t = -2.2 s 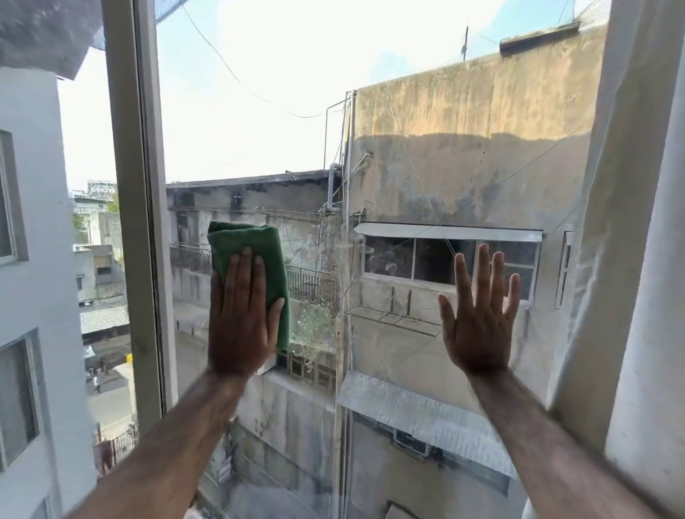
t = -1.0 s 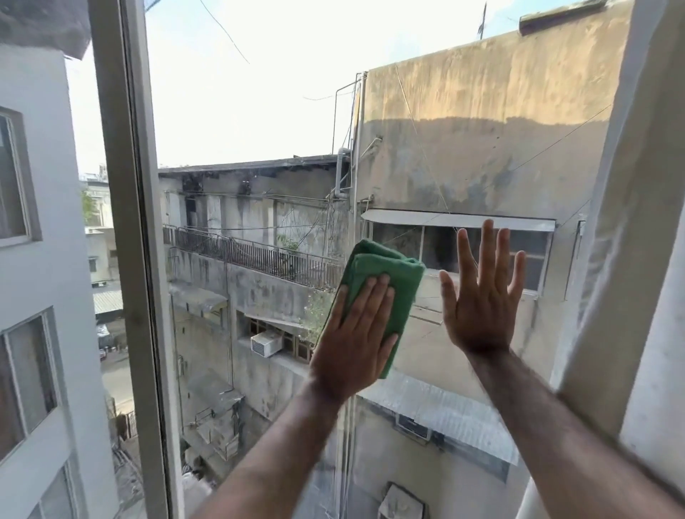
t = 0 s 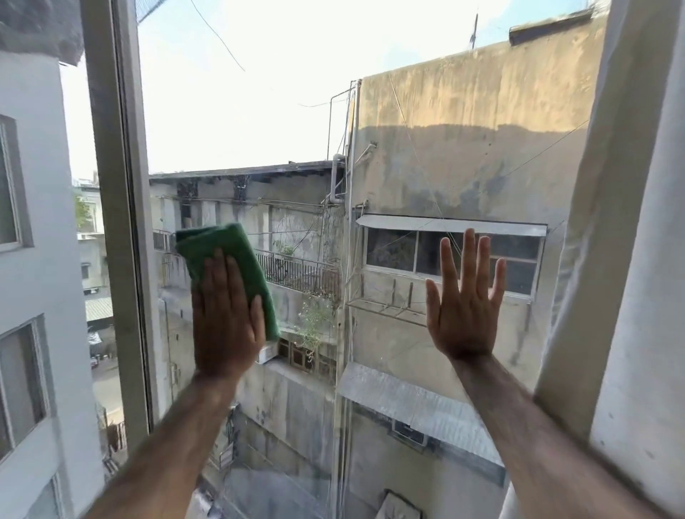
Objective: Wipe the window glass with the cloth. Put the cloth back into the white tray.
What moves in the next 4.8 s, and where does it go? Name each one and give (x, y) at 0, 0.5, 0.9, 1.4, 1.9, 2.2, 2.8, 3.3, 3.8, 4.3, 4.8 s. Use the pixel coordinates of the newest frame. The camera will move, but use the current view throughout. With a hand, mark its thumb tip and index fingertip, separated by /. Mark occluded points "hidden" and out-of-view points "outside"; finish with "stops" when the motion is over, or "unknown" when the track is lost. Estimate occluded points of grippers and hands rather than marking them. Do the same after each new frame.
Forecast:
folded green cloth: (229, 285) (347, 289) (208, 206) (263, 320) (302, 172) (301, 261) (301, 263) (300, 266) (295, 296) (275, 515) outside
left hand: (253, 295)/(227, 262) (359, 315)/(350, 270) (234, 204)/(196, 187) (282, 338)/(269, 298) (328, 188)/(303, 151) (324, 279)/(305, 237) (291, 212)/(283, 172) (296, 219)/(289, 197) (248, 243)/(234, 245) (217, 494)/(225, 501) outside
right hand: (435, 277)/(457, 238) (438, 277)/(459, 238) (435, 278)/(457, 239) (437, 277)/(458, 239) (436, 277)/(457, 238) (436, 278)/(458, 239) (436, 277)/(458, 239) (428, 276)/(456, 242) (332, 327)/(334, 317) (319, 506)/(319, 505) outside

